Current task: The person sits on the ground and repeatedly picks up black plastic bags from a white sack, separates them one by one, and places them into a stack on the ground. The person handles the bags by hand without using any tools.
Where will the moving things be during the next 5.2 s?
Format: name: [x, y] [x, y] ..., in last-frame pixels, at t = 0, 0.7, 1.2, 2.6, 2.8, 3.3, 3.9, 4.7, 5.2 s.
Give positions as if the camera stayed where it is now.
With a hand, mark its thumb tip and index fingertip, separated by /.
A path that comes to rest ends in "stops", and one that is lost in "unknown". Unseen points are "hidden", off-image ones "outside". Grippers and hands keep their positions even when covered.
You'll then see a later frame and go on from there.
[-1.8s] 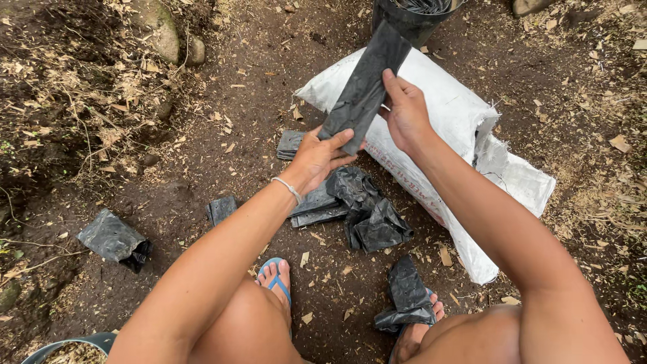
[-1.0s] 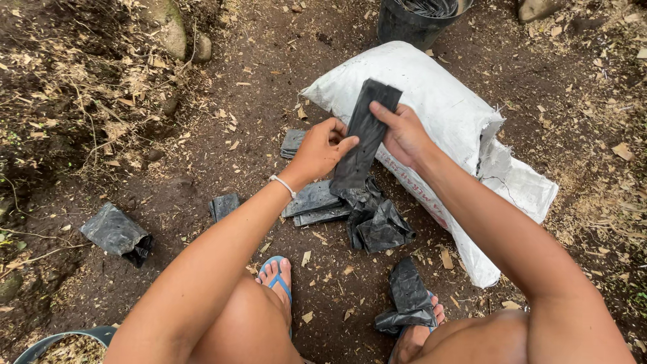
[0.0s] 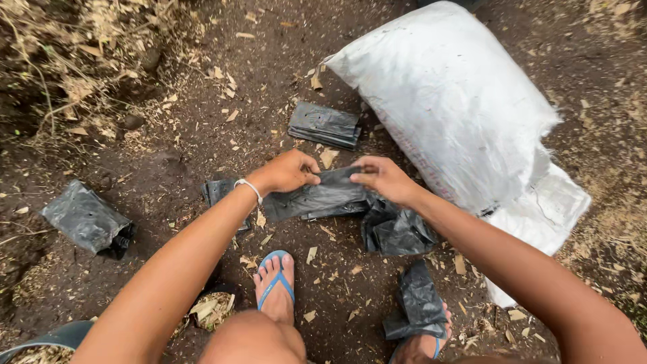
flat black plastic bag: [315, 194] [328, 133] [329, 125] stops
long black plastic bag: [382, 205] [382, 205] [397, 200] [444, 100] [426, 88] [440, 92] [446, 138] [473, 138] [446, 120]
left hand: [317, 180]/[315, 175] [317, 157]/[321, 129] [309, 147]/[307, 116] [342, 70]/[341, 83] [330, 57]/[329, 76] [345, 65]/[344, 73] [350, 71]/[358, 71] [351, 97]/[380, 70] [353, 82]/[357, 81]
right hand: [355, 176]/[353, 168] [349, 128]/[361, 129] [395, 192]/[395, 178] [479, 117]/[472, 107] [452, 146]/[451, 130] [492, 128]/[475, 108] [496, 124]/[481, 120] [535, 108]/[505, 104] [502, 108]/[498, 110]

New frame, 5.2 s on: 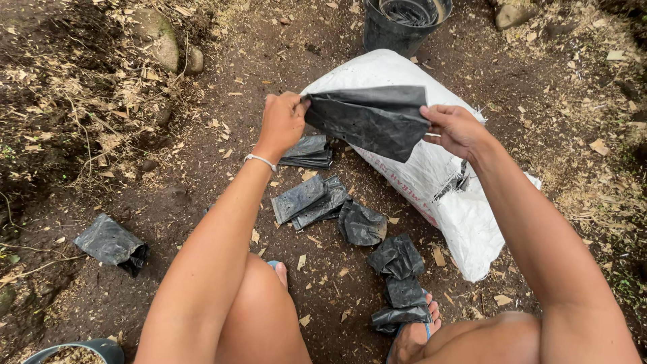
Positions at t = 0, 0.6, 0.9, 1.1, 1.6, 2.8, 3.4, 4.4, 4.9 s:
long black plastic bag: [368, 119] [359, 164] [345, 141] [344, 122] [331, 98] [324, 105] [205, 159] stops
black plastic bag with dusty end: [362, 222] [362, 222] [362, 222] [362, 222] [362, 222] [362, 222] [362, 222] [343, 204] [351, 179]
left hand: [303, 105]/[307, 105] [344, 123]/[334, 125] [307, 96]/[305, 104] [286, 90]/[280, 108] [274, 83]/[281, 103] [307, 136]/[314, 141] [194, 157]/[196, 165] [322, 188]/[311, 185] [338, 173]/[332, 180]
right hand: [421, 112]/[422, 115] [353, 142]/[356, 117] [365, 151]/[365, 150] [400, 118]/[391, 126] [398, 107]/[402, 98] [335, 102]/[330, 106] [323, 211]/[327, 210] [355, 214]/[352, 211] [375, 173]/[369, 170]

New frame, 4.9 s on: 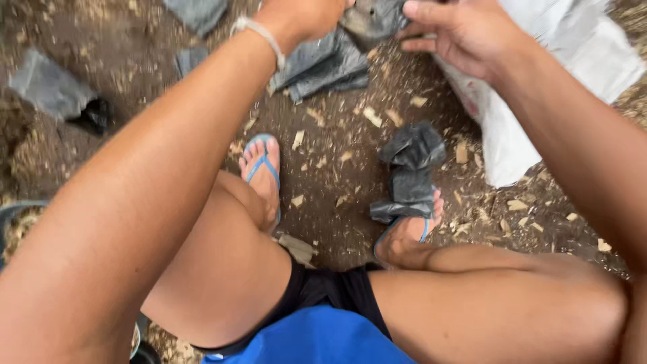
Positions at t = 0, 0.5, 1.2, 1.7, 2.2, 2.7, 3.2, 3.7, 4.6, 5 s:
black plastic bag with dusty end: [376, 18] outside outside outside outside outside outside outside outside outside
left hand: [358, 1]/[346, 15] outside outside outside outside outside outside outside outside outside
right hand: [417, 5]/outside outside outside outside outside outside outside outside outside outside

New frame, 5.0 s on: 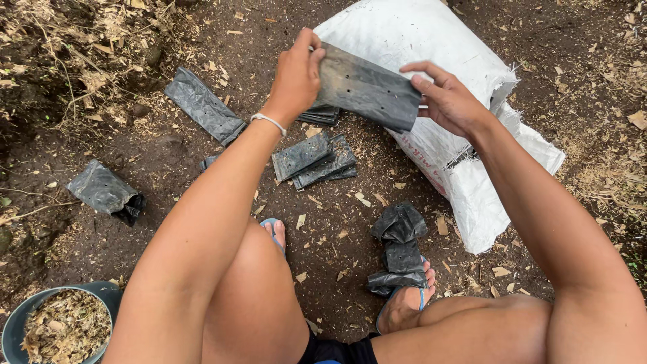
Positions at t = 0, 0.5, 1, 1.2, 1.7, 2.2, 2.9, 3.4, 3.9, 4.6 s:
black plastic bag with dusty end: [367, 87] [339, 80] [329, 68] [300, 95] [295, 94] [284, 107] [305, 158] [315, 159] [312, 158] [306, 206]
left hand: [320, 51]/[315, 51] [292, 46]/[291, 55] [282, 36]/[283, 45] [294, 61]/[293, 59] [288, 57]/[285, 53] [252, 110]/[250, 106] [293, 175]/[286, 175] [306, 182]/[301, 183] [309, 184]/[298, 167] [308, 218]/[305, 201]
right hand: [414, 78]/[403, 85] [390, 84]/[394, 85] [413, 54]/[398, 62] [362, 88]/[381, 66] [315, 105]/[322, 59] [313, 101]/[318, 87] [331, 153]/[339, 135] [328, 153]/[352, 142] [339, 160]/[341, 148] [322, 201]/[318, 196]

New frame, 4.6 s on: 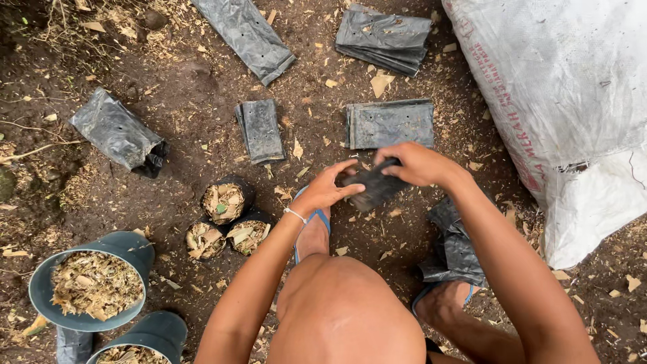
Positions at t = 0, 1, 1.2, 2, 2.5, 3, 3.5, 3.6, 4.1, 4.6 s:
black plastic bag with dusty end: [372, 186] [302, 117] [304, 120] [371, 217] stops
crumpled black plastic bag: [444, 214] [444, 214] [444, 214] [514, 158] [623, 61] outside outside outside outside [638, 33]
left hand: [360, 188]/[356, 164] [313, 153]/[293, 131] [307, 151]/[295, 129] [445, 128]/[429, 93] [501, 40]/[491, 54] outside outside outside outside [499, 41]/[544, 24]
right hand: [384, 174]/[379, 166] [373, 155]/[404, 99] [426, 135]/[448, 104] [524, 139]/[536, 101] outside [567, 28]/[563, 30] [610, 33]/[613, 27] [626, 21]/[631, 11] [612, 37]/[583, 18] outside

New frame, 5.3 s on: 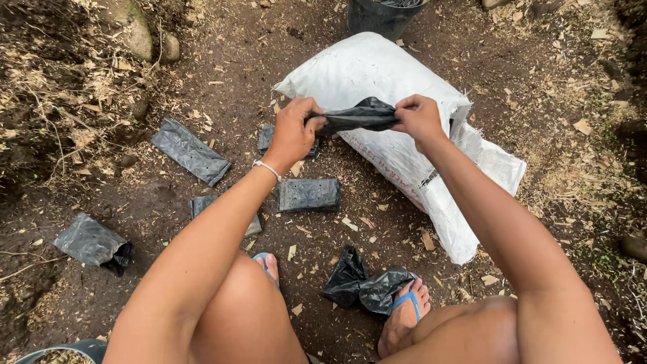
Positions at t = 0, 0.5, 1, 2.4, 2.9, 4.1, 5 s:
crumpled black plastic bag: [359, 116] [361, 119] [335, 83] [340, 111] [319, 95] [331, 91] [312, 110]
left hand: [322, 120]/[320, 116] [323, 122]/[321, 116] [295, 99]/[291, 106] [292, 103]/[287, 100] [265, 85]/[265, 89] [275, 114]/[274, 110] [278, 79]/[276, 78]
right hand: [394, 110]/[394, 106] [391, 101]/[387, 109] [393, 95]/[393, 101] [388, 105]/[384, 109] [371, 107]/[367, 102] [351, 125]/[360, 101] [370, 119]/[372, 115]

